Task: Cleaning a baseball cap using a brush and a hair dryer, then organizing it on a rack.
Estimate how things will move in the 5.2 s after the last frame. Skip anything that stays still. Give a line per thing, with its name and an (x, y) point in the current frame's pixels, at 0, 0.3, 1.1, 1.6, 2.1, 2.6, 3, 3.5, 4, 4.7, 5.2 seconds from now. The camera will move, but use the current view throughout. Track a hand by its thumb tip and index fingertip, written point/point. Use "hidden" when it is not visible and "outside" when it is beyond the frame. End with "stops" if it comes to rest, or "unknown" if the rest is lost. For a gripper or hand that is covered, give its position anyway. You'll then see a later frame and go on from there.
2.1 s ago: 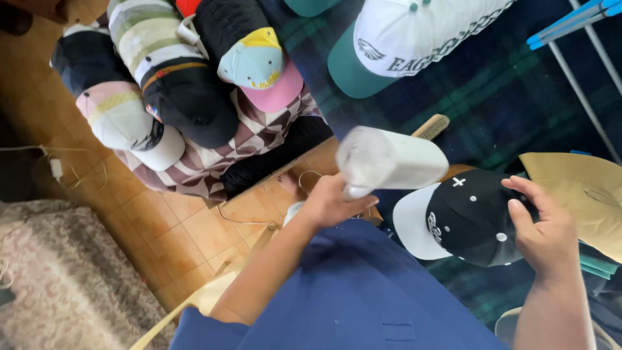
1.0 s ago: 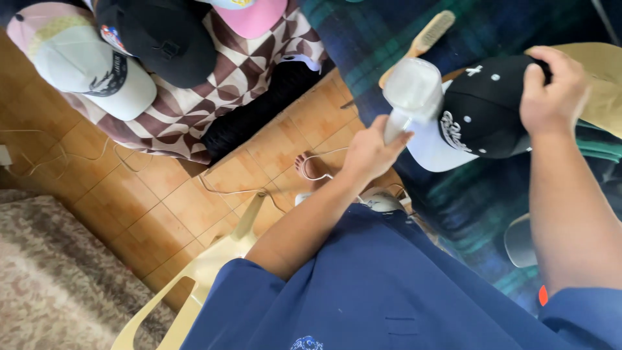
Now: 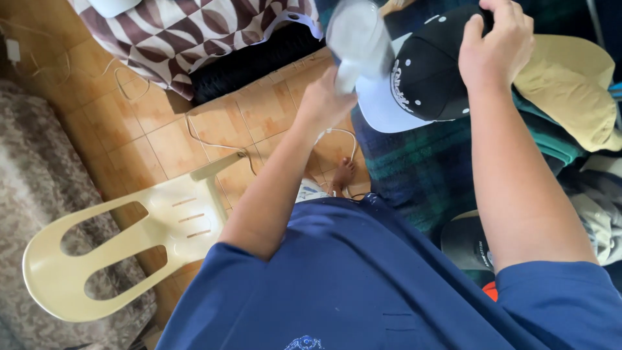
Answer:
black baseball cap with light gray brim: (428, 70) (424, 71) (425, 69) (425, 69) (428, 70) (426, 67) (438, 71) (438, 71) (438, 71) (443, 52) (441, 76)
white hair dryer: (358, 41) (375, 142) (434, 160) (347, 86) (359, 28) (366, 137) (380, 169) (477, 172) (453, 169) (462, 169) (462, 169)
left hand: (351, 95)/(344, 80) (359, 165)/(349, 146) (392, 177)/(398, 155) (339, 134)/(335, 113) (349, 84)/(350, 69) (348, 167)/(346, 142) (351, 197)/(355, 180) (427, 191)/(440, 169) (385, 99)/(392, 84) (430, 15)/(436, 15) (428, 42)/(447, 13)
right hand: (479, 18)/(481, 4) (462, 19)/outside (469, 15)/(475, 2) (466, 18)/outside (469, 18)/outside (469, 17)/outside (467, 145)/(462, 136) (446, 188)/(500, 170) (442, 192)/(477, 171) (485, 83)/(479, 74) (470, 126)/(475, 129)

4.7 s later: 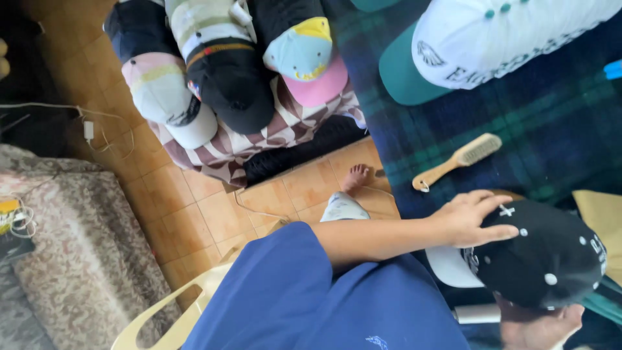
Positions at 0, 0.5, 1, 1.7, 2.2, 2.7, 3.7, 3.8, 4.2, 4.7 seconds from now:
black baseball cap with light gray brim: (525, 253) (519, 257) (523, 262) (519, 258) (486, 223) (476, 227) (502, 240) (508, 245) (505, 241) (512, 254)
left hand: (514, 231)/(511, 199) (511, 248)/(524, 205) (515, 231)/(530, 205) (473, 205)/(476, 200) (450, 192)/(442, 194) (435, 211)/(432, 206) (461, 231)/(504, 188) (463, 234)/(518, 190) (463, 220)/(507, 187) (566, 216)/(569, 209)
right hand: (576, 301)/(560, 263) (550, 301)/(553, 296) (544, 311)/(546, 302) (580, 317)/(577, 292) (475, 267)/(482, 259) (462, 259)/(458, 266) (473, 267)/(543, 276) (478, 270)/(560, 276) (510, 272)/(568, 267) (559, 269)/(586, 258)

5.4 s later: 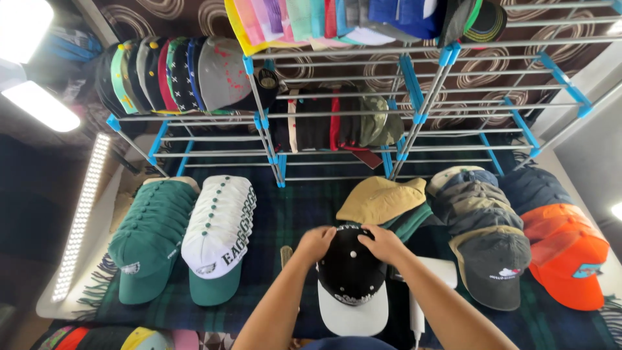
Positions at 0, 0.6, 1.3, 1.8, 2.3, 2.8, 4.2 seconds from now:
left hand: (337, 228)/(338, 229) (341, 225)/(340, 229) (323, 248)/(328, 237) (323, 251)/(326, 238) (322, 290)/(325, 290) (326, 292)/(329, 298) (343, 314)/(341, 310)
right hand: (359, 236)/(361, 226) (361, 228)/(359, 227) (370, 247)/(368, 232) (379, 254)/(378, 237) (386, 300)/(381, 300) (380, 297)/(377, 302) (371, 309)/(366, 304)

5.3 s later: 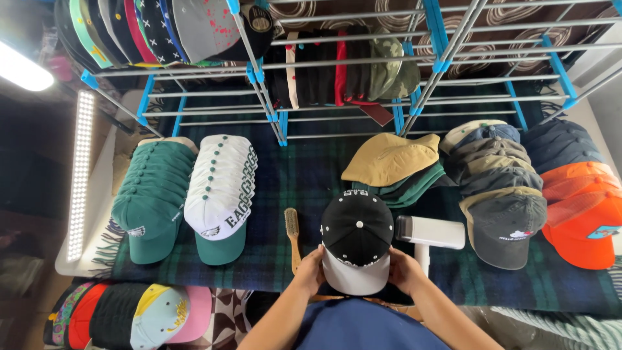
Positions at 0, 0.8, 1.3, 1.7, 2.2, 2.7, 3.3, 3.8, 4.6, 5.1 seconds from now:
black baseball cap with light gray brim: (357, 240) (356, 243) (357, 239) (357, 239) (361, 236) (367, 235) (384, 216) (432, 238) (402, 263) (360, 233)
left hand: (322, 247)/(332, 248) (320, 239)/(327, 247) (322, 227)/(320, 221) (322, 231)/(320, 222) (327, 225)/(322, 213) (325, 224)/(321, 208) (337, 223)/(326, 190) (380, 233)/(377, 227) (366, 235)/(371, 233) (304, 243)/(316, 226)
right hand: (388, 250)/(382, 251) (391, 243)/(385, 247) (392, 238)/(393, 218) (392, 241)/(394, 221) (400, 239)/(397, 216) (409, 227)/(408, 221) (432, 230)/(437, 198) (485, 229)/(492, 228) (451, 262)/(421, 229) (398, 219)/(400, 225)

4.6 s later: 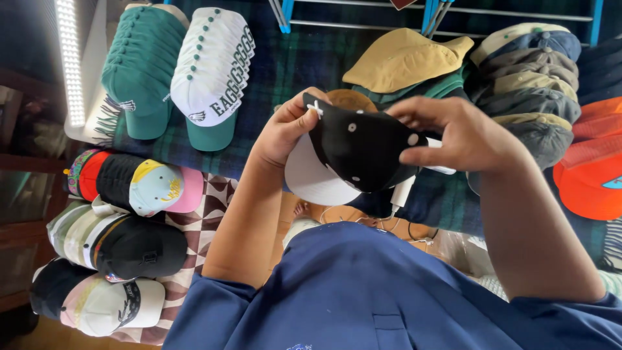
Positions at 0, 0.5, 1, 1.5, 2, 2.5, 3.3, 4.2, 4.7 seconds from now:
black baseball cap with light gray brim: (352, 150) (326, 120) (260, 93) (264, 130) (294, 114) (321, 146) (334, 155) (347, 159) (346, 160)
left hand: (316, 112)/(327, 113) (267, 123)/(289, 112) (250, 107)/(265, 97) (256, 123)/(266, 114) (262, 128)/(259, 124) (309, 169)/(302, 168) (333, 185)/(331, 186) (337, 130)/(306, 125) (325, 122)/(307, 117)
right hand: (403, 155)/(385, 117) (367, 107)/(369, 115) (299, 107)/(295, 100) (251, 140)/(265, 136) (353, 120)/(353, 103) (342, 127)/(337, 108) (332, 124)/(325, 105) (384, 118)/(382, 102) (389, 110)/(374, 102)

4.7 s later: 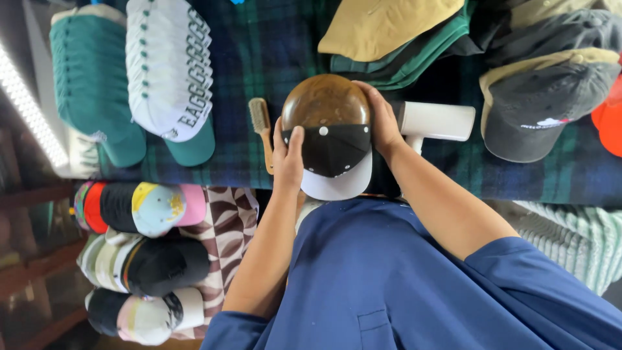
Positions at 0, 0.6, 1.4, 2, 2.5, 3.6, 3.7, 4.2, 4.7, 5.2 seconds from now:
black baseball cap with light gray brim: (334, 159) (321, 159) (328, 162) (338, 181) (357, 172) (369, 267) (385, 289) outside outside outside
left hand: (300, 125)/(281, 116) (273, 108)/(291, 89) (274, 102)/(295, 98) (282, 134)/(300, 140) (301, 153)/(326, 158) (331, 223)/(350, 240) (355, 245)/(372, 259) outside outside outside
right hand: (373, 90)/(354, 81) (361, 80)/(349, 75) (364, 106)/(365, 93) (369, 122)/(364, 118) (411, 139)/(388, 144) (431, 296)/(404, 282) (443, 330)/(416, 313) outside outside outside

